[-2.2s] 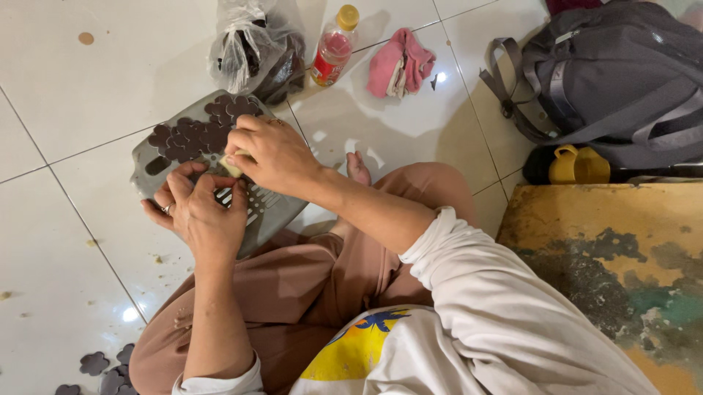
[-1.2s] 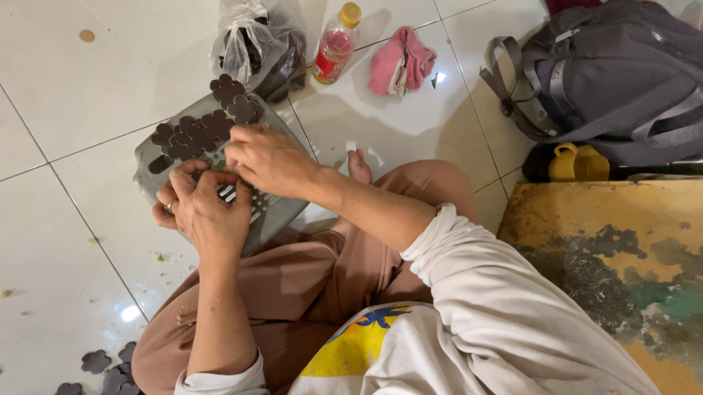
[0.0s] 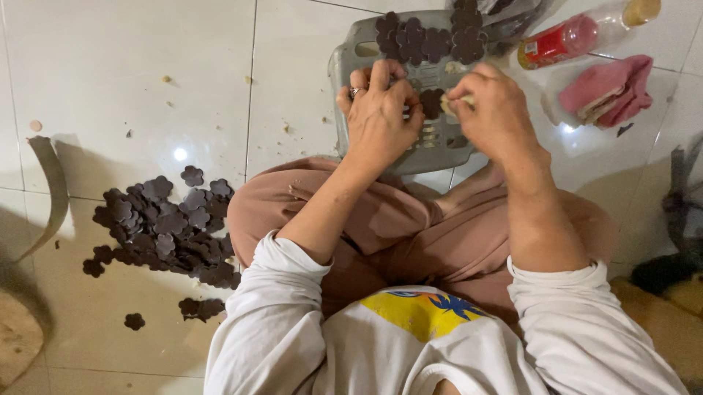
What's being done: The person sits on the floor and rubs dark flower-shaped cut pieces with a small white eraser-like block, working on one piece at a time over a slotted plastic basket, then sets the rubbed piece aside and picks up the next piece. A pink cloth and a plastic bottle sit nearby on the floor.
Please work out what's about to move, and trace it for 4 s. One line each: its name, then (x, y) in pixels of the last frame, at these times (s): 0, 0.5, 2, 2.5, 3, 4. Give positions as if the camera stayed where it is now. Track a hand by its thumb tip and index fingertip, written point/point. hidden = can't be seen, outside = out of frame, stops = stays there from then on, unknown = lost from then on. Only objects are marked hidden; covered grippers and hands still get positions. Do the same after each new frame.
pale yellow rubbing block: (453, 104) (440, 94) (486, 63) (484, 62) (485, 61) (449, 112)
dark flower-shaped piece: (432, 103) (429, 106) (437, 94) (438, 93) (441, 91) (430, 95)
left hand: (414, 110)/(410, 109) (415, 111)/(411, 109) (437, 110)/(431, 105) (432, 112)/(436, 84) (439, 100)/(435, 97) (415, 96)/(412, 94)
right hand: (452, 101)/(453, 96) (436, 90)/(440, 86) (489, 54)/(498, 49) (489, 55)/(500, 47) (490, 54)/(502, 47) (441, 111)/(447, 106)

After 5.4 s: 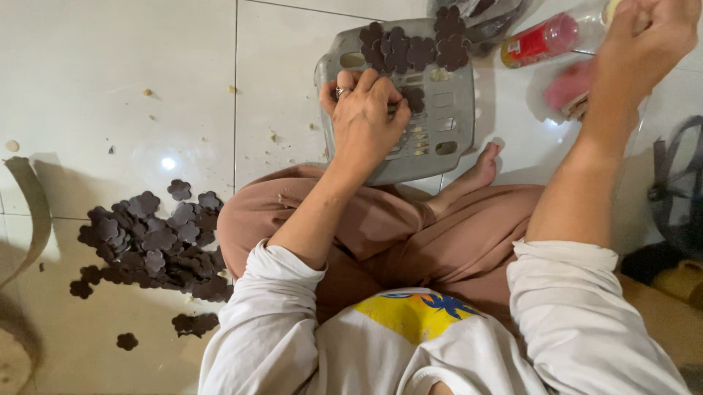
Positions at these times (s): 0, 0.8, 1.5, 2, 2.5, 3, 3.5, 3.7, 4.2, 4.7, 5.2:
pale yellow rubbing block: (615, 11) (622, 2) hidden hidden (611, 7) (659, 8) (430, 112) (428, 112) (421, 134) (418, 132) (426, 132)
plastic bottle with red label and yellow cap: (565, 33) (565, 28) (699, 4) (684, 6) (553, 29) stops
left hand: (402, 103)/(391, 105) (403, 103)/(394, 104) (402, 104)/(392, 105) (402, 105)/(393, 106) (404, 97)/(391, 104) (400, 89)/(389, 91) (404, 84)/(380, 27) (407, 94)/(388, 34) stops
right hand: (634, 9)/(640, 7) (568, 18)/outside outside outside (561, 29)/outside (664, 7)/outside (427, 123)/(430, 103) (426, 121)/(425, 107) (427, 138)/(419, 129) (418, 136)/(422, 128) (426, 138)/(425, 127)

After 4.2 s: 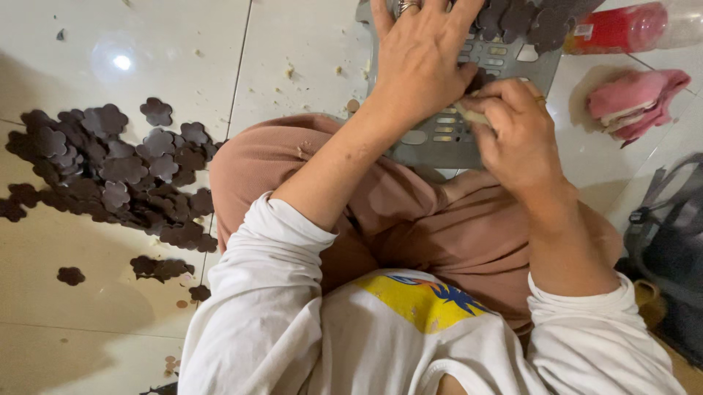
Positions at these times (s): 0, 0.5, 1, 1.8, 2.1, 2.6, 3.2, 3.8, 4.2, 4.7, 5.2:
pale yellow rubbing block: (472, 112) (469, 108) (477, 111) (495, 99) (518, 102) (474, 111) (499, 94) (539, 84) (563, 72) (491, 95) (493, 86)
dark flower-shaped piece: (480, 80) (480, 79) (478, 80) (476, 86) (479, 88) (475, 82) (471, 89) (478, 86) (484, 95) (475, 104) (474, 101)
left hand: (466, 60)/outside (468, 63)/outside (466, 61)/outside (465, 63)/outside (463, 63)/outside (467, 66)/outside (463, 65)/outside (472, 59)/(493, 9) (472, 98)/(489, 88) (467, 88)/(491, 21) (457, 87)/(496, 17)
right hand: (476, 117)/(472, 106) (465, 112)/(475, 105) (474, 117)/(479, 105) (488, 105)/(496, 94) (503, 108)/(513, 97) (476, 111)/(476, 101) (495, 98)/(496, 92) (529, 88)/(536, 80) (561, 70)/(571, 62) (488, 97)/(494, 85) (490, 89)/(490, 84)

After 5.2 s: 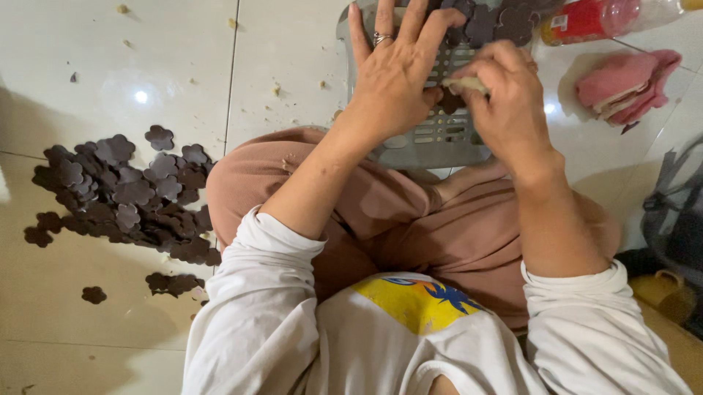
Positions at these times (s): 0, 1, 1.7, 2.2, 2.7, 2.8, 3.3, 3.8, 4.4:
pale yellow rubbing block: (467, 84) (468, 63) (482, 74) (467, 63) (464, 73) (457, 74) (568, 11) (568, 4) outside
dark flower-shaped piece: (449, 100) (451, 90) (451, 92) (450, 90) (448, 93) (444, 91) (449, 89) (410, 88) hidden
left hand: (433, 88)/(457, 20) (435, 80)/(461, 19) (432, 84)/(461, 22) (432, 82)/(463, 25) (433, 81)/(462, 24) (433, 81)/(463, 24) (437, 90)/(452, 71) (393, 80)/(391, 75) (184, 80)/(163, 58)
right hand: (465, 87)/(463, 83) (459, 71)/(462, 62) (474, 76)/(478, 70) (458, 71)/(465, 59) (451, 75)/(457, 65) (451, 73)/(456, 65) (571, 6)/outside outside outside

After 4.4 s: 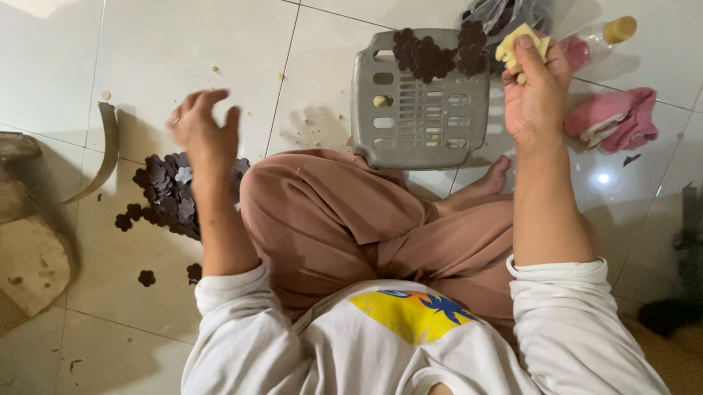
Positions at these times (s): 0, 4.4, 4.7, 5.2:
pale yellow rubbing block: (518, 48) (495, 55) (496, 53) (451, 98)
left hand: (243, 112)/(232, 97) (441, 119)/(436, 81) (440, 124)/(430, 92) (431, 121)/(424, 94)
right hand: (527, 41)/(529, 36) (502, 32)/(495, 19) (497, 43)/(498, 33) (440, 104)/(451, 99)

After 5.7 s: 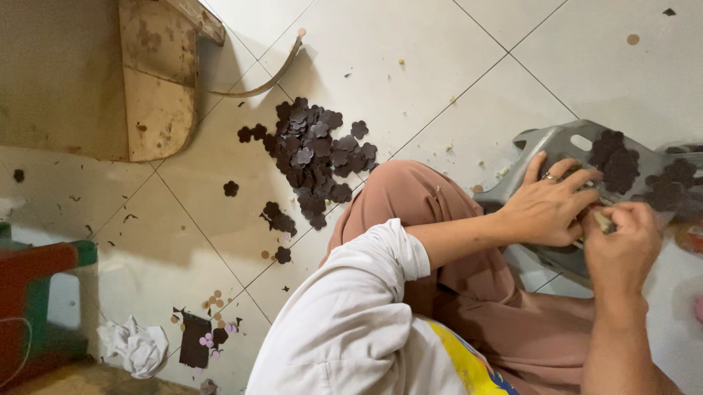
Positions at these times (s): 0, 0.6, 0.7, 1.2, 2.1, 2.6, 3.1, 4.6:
pale yellow rubbing block: (603, 221) (594, 226) (592, 224) (586, 238) (593, 249) (602, 242) (603, 237) (595, 259)
dark flower-shaped piece: (582, 219) (579, 214) (578, 214) (578, 219) (588, 224) (583, 229) (583, 229) (591, 234)
left hand: (576, 221)/(589, 203) (573, 211)/(591, 205) (573, 211)/(591, 205) (573, 215)/(583, 217) (575, 218)/(586, 220) (575, 220)/(580, 221) stops
right hand: (594, 221)/(601, 226) (588, 222)/(593, 223) (584, 220)/(590, 220) (576, 237)/(583, 228) (583, 245)/(587, 239) (595, 239)/(602, 234) (598, 239)/(607, 231) (586, 262)/(587, 254)

